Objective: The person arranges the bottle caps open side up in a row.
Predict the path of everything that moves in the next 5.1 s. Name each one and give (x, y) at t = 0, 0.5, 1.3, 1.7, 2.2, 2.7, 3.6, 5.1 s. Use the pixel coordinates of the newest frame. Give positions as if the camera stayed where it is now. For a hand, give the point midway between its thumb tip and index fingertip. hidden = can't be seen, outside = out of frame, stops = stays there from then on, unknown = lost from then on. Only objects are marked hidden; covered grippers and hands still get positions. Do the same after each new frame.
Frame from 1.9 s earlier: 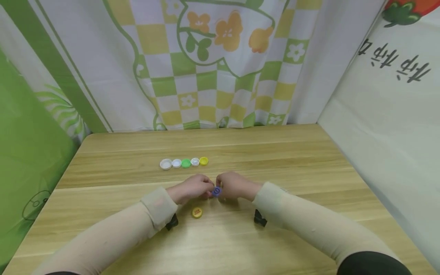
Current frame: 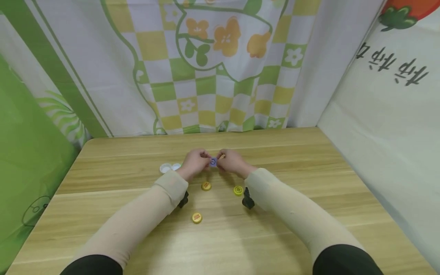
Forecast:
bright yellow bottle cap: (238, 190) (238, 190) (238, 190) (238, 190) (238, 190) (238, 190) (236, 190) (224, 168)
left hand: (214, 159) (215, 157) (212, 159) (209, 157) (226, 174) (233, 185) (235, 190) (225, 165)
right hand: (221, 162) (223, 160) (219, 163) (219, 163) (226, 167) (241, 178) (242, 193) (231, 166)

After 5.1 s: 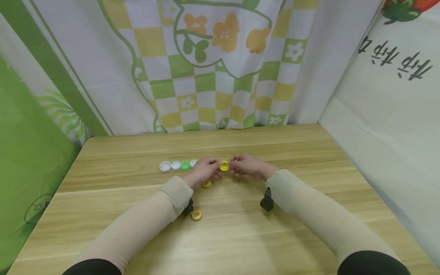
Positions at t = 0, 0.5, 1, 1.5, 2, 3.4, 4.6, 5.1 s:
orange-gold bottle cap: (207, 184) (207, 184) (207, 184) (207, 184) (207, 184) (207, 184) (208, 180) (211, 172)
left hand: (225, 162) (220, 156) (221, 155) (221, 154) (221, 156) (208, 175) (210, 178) (212, 171)
right hand: (231, 164) (226, 159) (228, 157) (227, 157) (227, 159) (218, 179) (213, 182) (215, 176)

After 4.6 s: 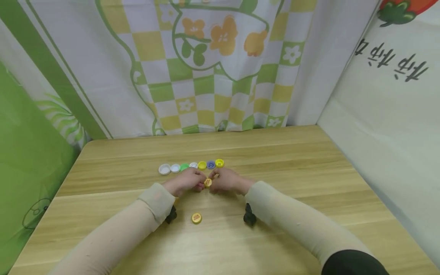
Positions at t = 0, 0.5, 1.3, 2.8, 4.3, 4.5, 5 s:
orange-gold bottle cap: (208, 183) (211, 174) (215, 163) (225, 160) stops
left hand: (209, 180) (211, 173) (216, 162) (226, 157) (221, 157) (207, 159) (178, 172)
right hand: (213, 185) (214, 178) (221, 165) (232, 159) (236, 161) (235, 162) (208, 175)

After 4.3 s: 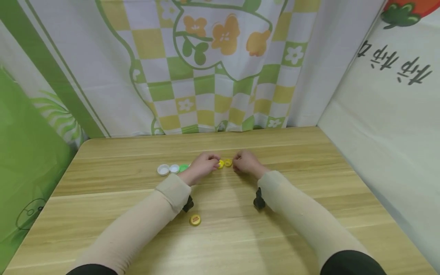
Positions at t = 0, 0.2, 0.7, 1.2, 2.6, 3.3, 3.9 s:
orange-gold bottle cap: hidden hidden (170, 203) (170, 203) (177, 198) (181, 190) (188, 176)
left hand: (222, 158) (207, 160) (178, 173) (165, 190) (175, 195) (183, 190) (189, 173)
right hand: (236, 162) (235, 163) (208, 176) (187, 189) (182, 200) (187, 188) (196, 176)

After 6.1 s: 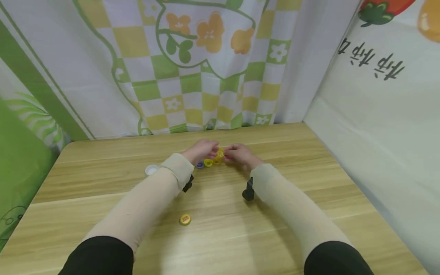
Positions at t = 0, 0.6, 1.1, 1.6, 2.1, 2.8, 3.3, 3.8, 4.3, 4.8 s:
left hand: (221, 145) (226, 149) (228, 150) (230, 151) (226, 147) (225, 153) (214, 147) (197, 169) (184, 190) (178, 211)
right hand: (227, 152) (230, 154) (230, 155) (231, 157) (232, 159) (231, 159) (233, 158) (214, 177) (203, 193) (197, 212)

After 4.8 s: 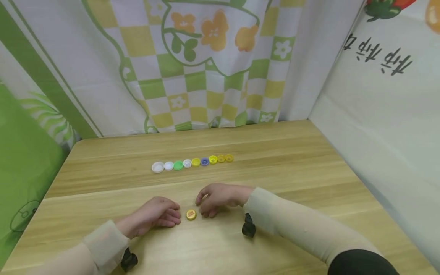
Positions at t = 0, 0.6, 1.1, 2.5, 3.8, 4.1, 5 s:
orange-gold bottle cap: (191, 215) (192, 214) (193, 213) (196, 184) (213, 155) (216, 155) (227, 151)
left hand: (183, 207) (192, 211) (194, 210) (196, 181) (213, 152) (216, 152) (228, 149)
right hand: (202, 208) (199, 213) (200, 215) (202, 183) (220, 154) (223, 153) (235, 150)

